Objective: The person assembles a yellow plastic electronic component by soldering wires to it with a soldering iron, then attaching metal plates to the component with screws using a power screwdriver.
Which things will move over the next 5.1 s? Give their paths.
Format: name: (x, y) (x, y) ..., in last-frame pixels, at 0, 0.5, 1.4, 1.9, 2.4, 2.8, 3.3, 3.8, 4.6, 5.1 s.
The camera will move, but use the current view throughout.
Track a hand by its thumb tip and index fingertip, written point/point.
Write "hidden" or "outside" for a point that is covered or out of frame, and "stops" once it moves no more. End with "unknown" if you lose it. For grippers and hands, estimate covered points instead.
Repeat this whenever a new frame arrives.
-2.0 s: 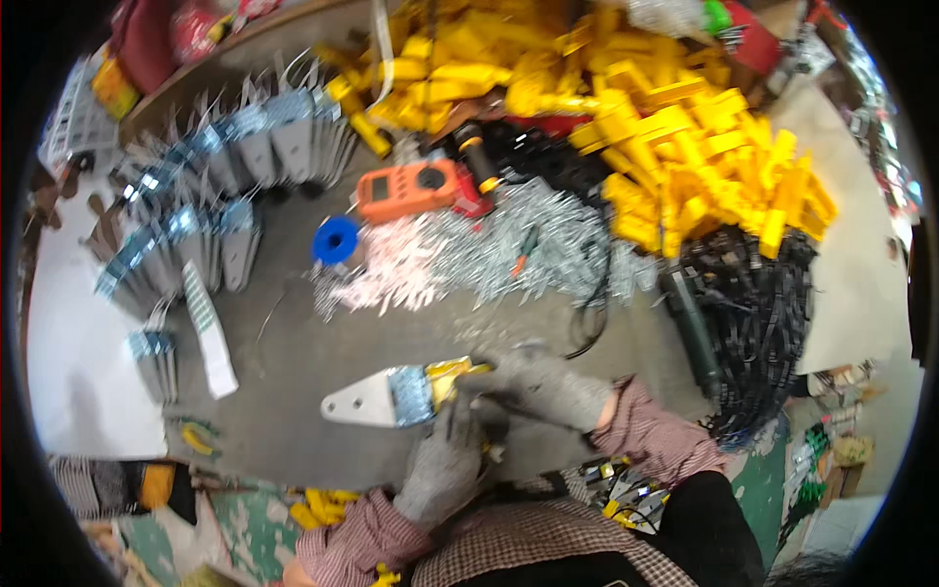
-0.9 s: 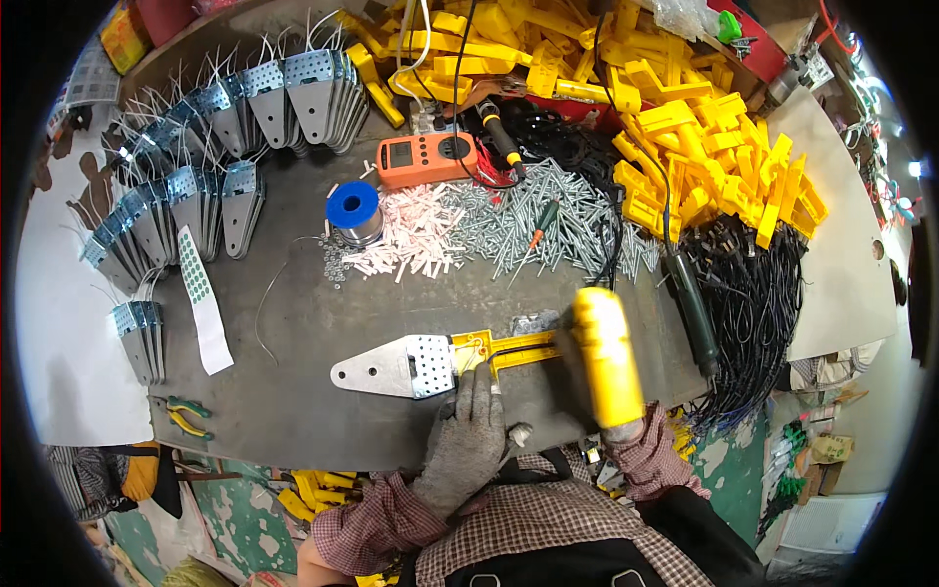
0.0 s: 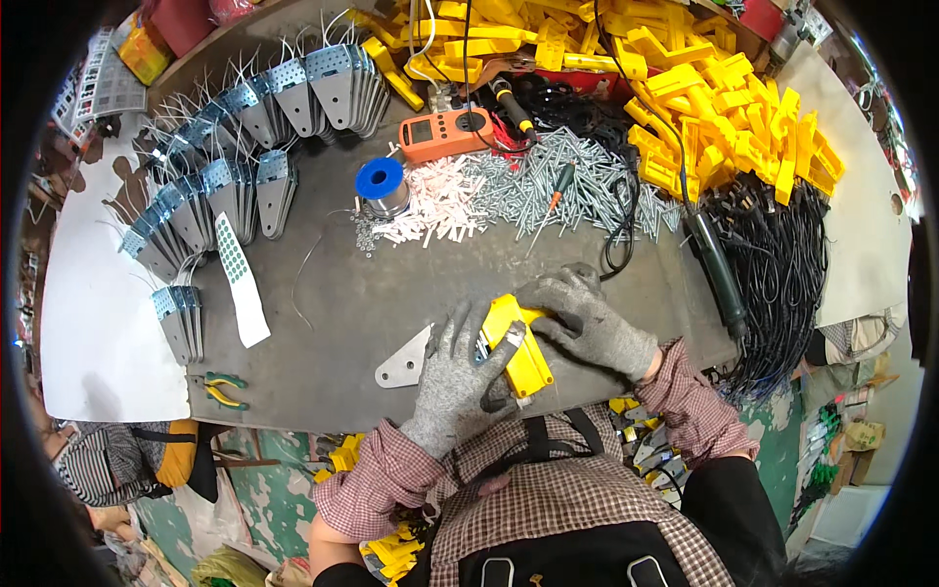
pipe welder with metal plate and yellow handle: (478, 348) (464, 345) (464, 345) (464, 345) (464, 345) (464, 345) (464, 345) (464, 345) (465, 353) (462, 335)
left hand: (520, 399)/(515, 326) (569, 310)/(562, 242) (467, 190)/(466, 177) (486, 243)/(482, 229) (503, 419)/(506, 399) (489, 428)/(507, 406) (488, 206)/(479, 191) (546, 262)/(543, 257) (487, 257)/(499, 239) (496, 293)/(494, 278)
right hand: (534, 330)/(525, 305) (552, 289)/(552, 276) (522, 187)/(524, 178) (551, 304)/(549, 288) (554, 399)/(540, 388) (554, 404)/(537, 391) (506, 194)/(500, 191) (584, 299)/(582, 281) (565, 328)/(571, 314) (570, 321)/(581, 306)

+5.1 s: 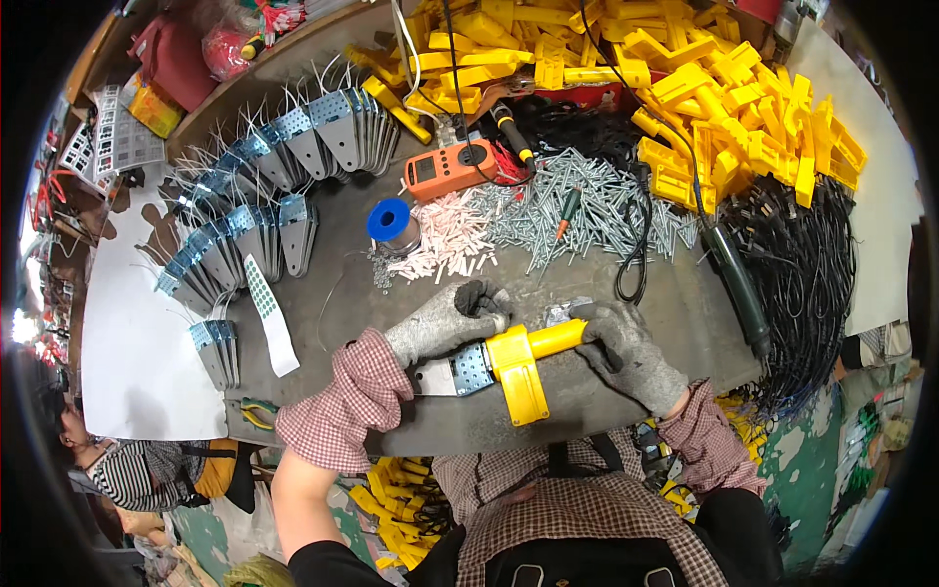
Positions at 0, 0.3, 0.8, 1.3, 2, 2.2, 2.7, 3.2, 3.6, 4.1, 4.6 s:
pipe welder with metal plate and yellow handle: (472, 368) (475, 373) (474, 374) (472, 381) (468, 371) (468, 371) (462, 385) (468, 395) (462, 353) (463, 366) (465, 374)
yellow plastic handle cover: (524, 360) (526, 361) (527, 362) (515, 365) (517, 364) (517, 364) (507, 378) (510, 389) (528, 411) (538, 429) (543, 439)
dark green power screwdriver: (737, 288) (737, 288) (737, 288) (737, 288) (737, 288) (737, 288) (737, 288) (737, 288) (748, 252) (676, 326) (677, 283)
left hand: (506, 326)/(506, 310) (500, 333)/(505, 316) (489, 338)/(496, 322) (497, 340)/(502, 309) (514, 230)/(519, 218) (516, 291)/(522, 280) (526, 329)/(545, 309) (518, 357)/(515, 339) (559, 364)/(581, 310) (580, 363)/(583, 311) (575, 367)/(573, 326)
right hand: (584, 349)/(593, 335) (584, 350)/(594, 337) (583, 350)/(593, 338) (604, 341)/(606, 322) (679, 314)/(676, 297) (679, 315)/(679, 301) (554, 384)/(539, 368) (683, 312)/(699, 275) (763, 282)/(723, 201) (657, 384)/(608, 321) (685, 355)/(616, 262)

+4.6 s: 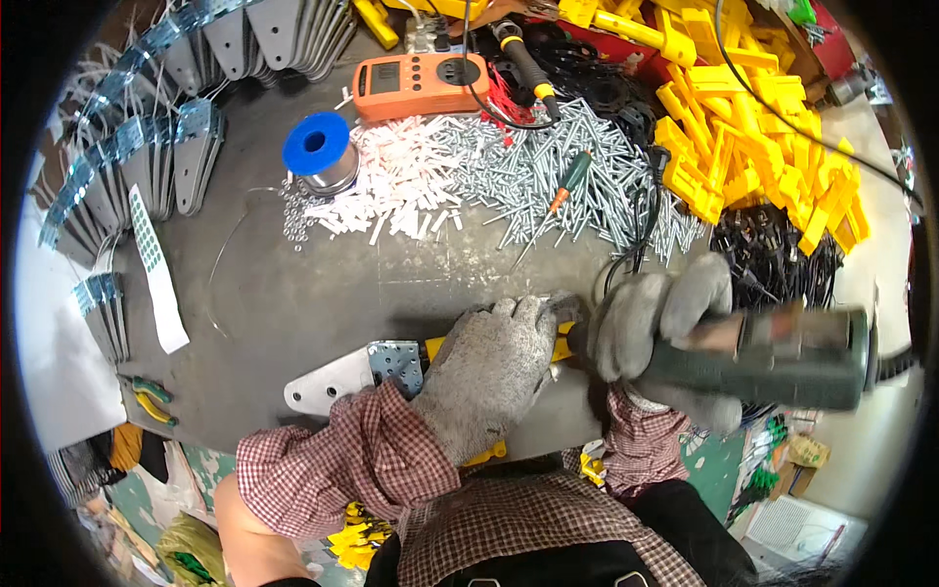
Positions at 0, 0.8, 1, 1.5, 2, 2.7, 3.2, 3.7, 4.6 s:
pipe welder with metal plate and yellow handle: (395, 364) (427, 315) (431, 312) (437, 307) (433, 323) (439, 369) (427, 385) (411, 361) (424, 376)
yellow plastic handle cover: (489, 448) (588, 315) (595, 312) (534, 379) (582, 321) (493, 391) (482, 377) (475, 354) (481, 373)
dark green power screwdriver: (756, 360) outside outside (680, 558) (645, 513) (620, 350) (510, 278) (664, 299) (654, 303)
left hand: (540, 374)/(542, 321) (568, 351)/(558, 310) (559, 343)/(553, 312) (566, 342)/(569, 303) (558, 348)/(552, 304) (467, 401)/(469, 332) (409, 356)/(403, 300) (311, 264)/(295, 248) (408, 375)/(392, 369)
right hand: (729, 436)/(682, 299) outside/(523, 577) outside/(431, 549) outside/(637, 549) (579, 557)/(540, 503) (518, 432)/(503, 328) (434, 398)/(437, 250) (722, 281)/(706, 255) (723, 281)/(705, 261)

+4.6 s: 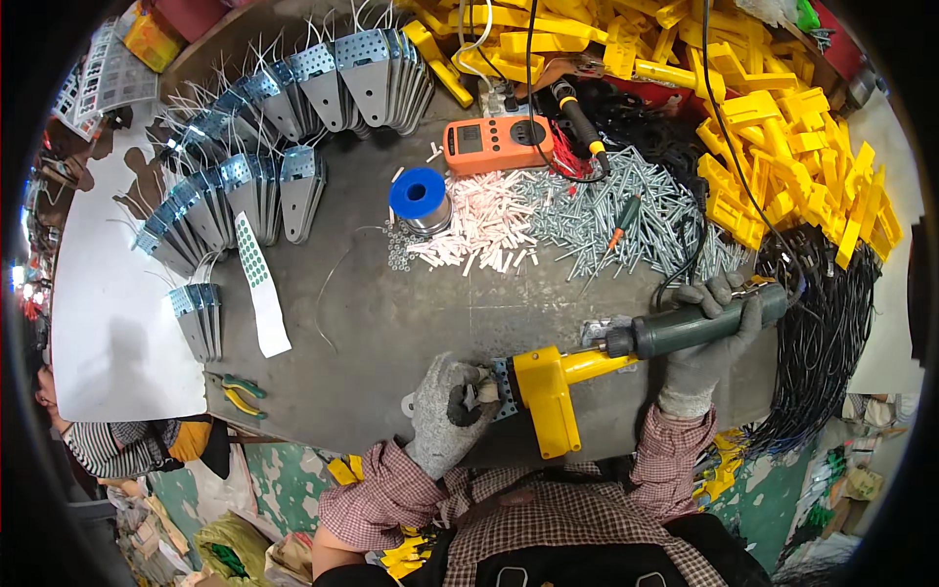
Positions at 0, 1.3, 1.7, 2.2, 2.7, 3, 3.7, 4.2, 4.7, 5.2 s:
pipe welder with metal plate and yellow handle: (503, 387) (507, 392) (506, 395) (495, 387) (495, 387) (493, 381) (494, 390) (499, 428) (494, 424) (435, 369)
yellow plastic handle cover: (552, 387) (551, 392) (549, 390) (550, 386) (550, 386) (549, 391) (573, 396) (578, 440) (544, 468) (365, 392)
dark green power screwdriver: (697, 323) (687, 324) (681, 325) (712, 327) (702, 349) (694, 356) (682, 357) (742, 348) hidden hidden
left hand: (491, 385)/(478, 378) (500, 387)/(497, 371) (499, 386)/(502, 368) (404, 284)/(397, 264) (427, 324)/(410, 306) (505, 416)/(492, 402) (498, 419)/(491, 411) (494, 445)/(482, 417) (481, 443)/(473, 409) (287, 296)/(242, 274)
right hand: (755, 300)/(739, 283) (759, 304)/(732, 281) (759, 305)/(733, 278) (763, 311)/(745, 281) (755, 333)/(739, 302) (753, 344)/(732, 322) (737, 349)/(698, 329) (750, 325)/(751, 293) (704, 181)/(702, 164) (515, 119)/(511, 105)

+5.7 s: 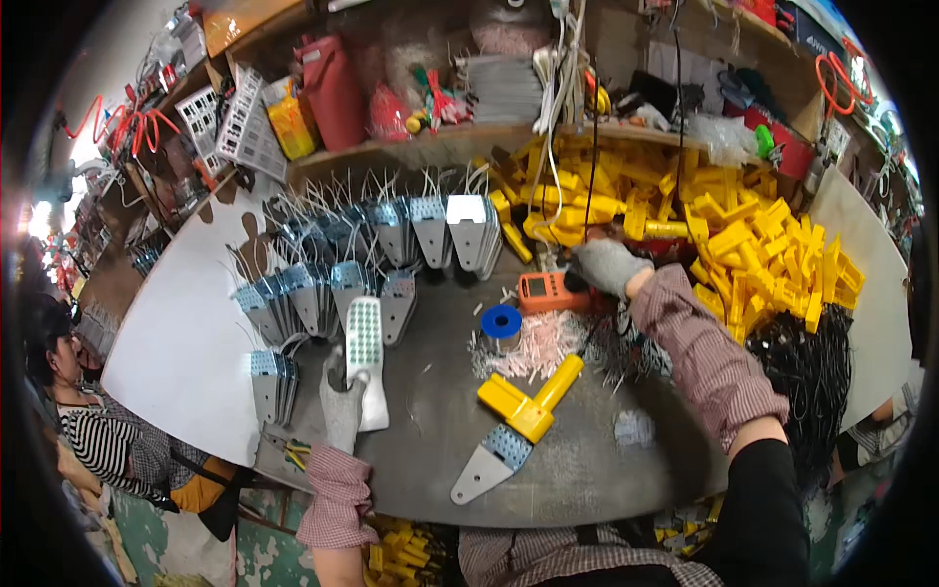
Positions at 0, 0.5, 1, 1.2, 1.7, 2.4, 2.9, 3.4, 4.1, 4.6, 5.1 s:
pipe welder with metal plate and yellow handle: (508, 445) (508, 445) (508, 445) (508, 445) (508, 445) (506, 448) (519, 435) outside hidden hidden hidden
yellow plastic handle cover: (524, 406) (524, 406) (524, 406) (524, 406) (524, 406) (512, 405) (537, 396) outside hidden hidden hidden
white sheet of green stickers: (365, 360) (438, 352) (451, 356) (464, 353) (421, 347) (384, 373) stops
metal heating plate with white wires: hidden hidden hidden hidden hidden (400, 293) (400, 293) (400, 293) (400, 293) (378, 296) (574, 455)
left hand: (361, 378)/(338, 347) (425, 373)/(407, 339) (437, 369)/(417, 334) (449, 364)/(425, 325) (445, 388)/(422, 345) (509, 508)/(500, 467) (563, 409)/(544, 373) (480, 573)/(475, 563) (418, 568)/(427, 557) (387, 280)/(395, 264) (575, 469)/(597, 454)
right hand: (581, 266)/(583, 264) (585, 273)/(584, 261) (574, 274)/(576, 262) (566, 275)/(555, 260) (456, 386)/(450, 365) (516, 389)/(510, 383) (571, 286)/(568, 281) (605, 481)/(577, 470) (510, 500)/(503, 497) (566, 515)/(552, 506) (617, 488)/(614, 470)

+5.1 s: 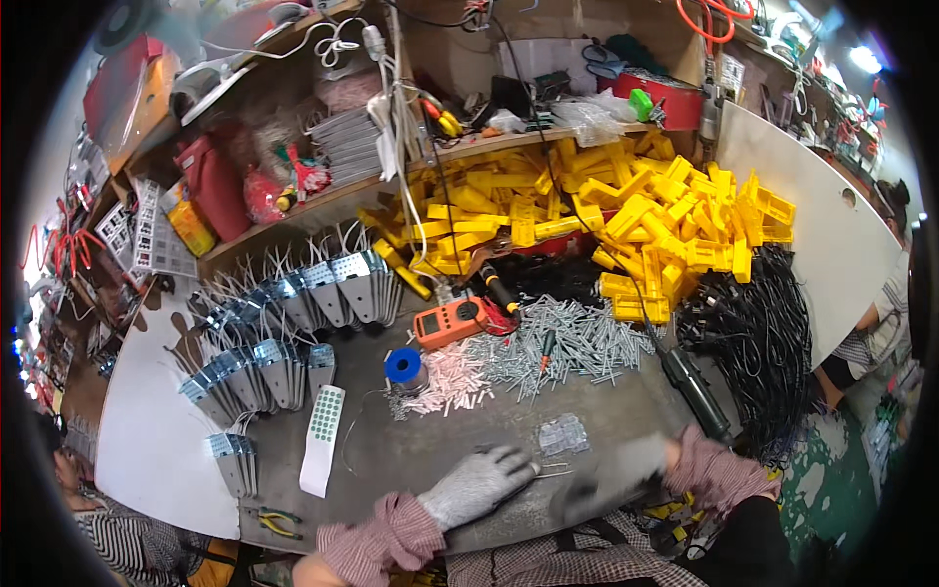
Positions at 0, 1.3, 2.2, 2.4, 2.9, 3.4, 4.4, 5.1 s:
metal heating plate with white wires: (506, 477) (475, 489) (470, 490) (477, 489) (459, 502) (493, 498) hidden hidden
yellow plastic handle shell: hidden hidden (772, 215) (763, 214) (747, 191) (582, 468) (588, 471) (583, 479)
left hand: (510, 490)/(528, 471) (540, 478)/(545, 465) (531, 490)/(525, 453) (532, 492)/(526, 457) (538, 503)/(519, 469) (522, 450)/(516, 425) (593, 441)/(594, 414) (565, 481)/(591, 454)
right hand: (561, 499)/(559, 479) (552, 478)/(559, 465) (716, 202)/(706, 184) (755, 190)/(761, 174) (718, 237)/(742, 185) (636, 484)/(625, 443) (623, 443)/(613, 421) (601, 494)/(589, 486)

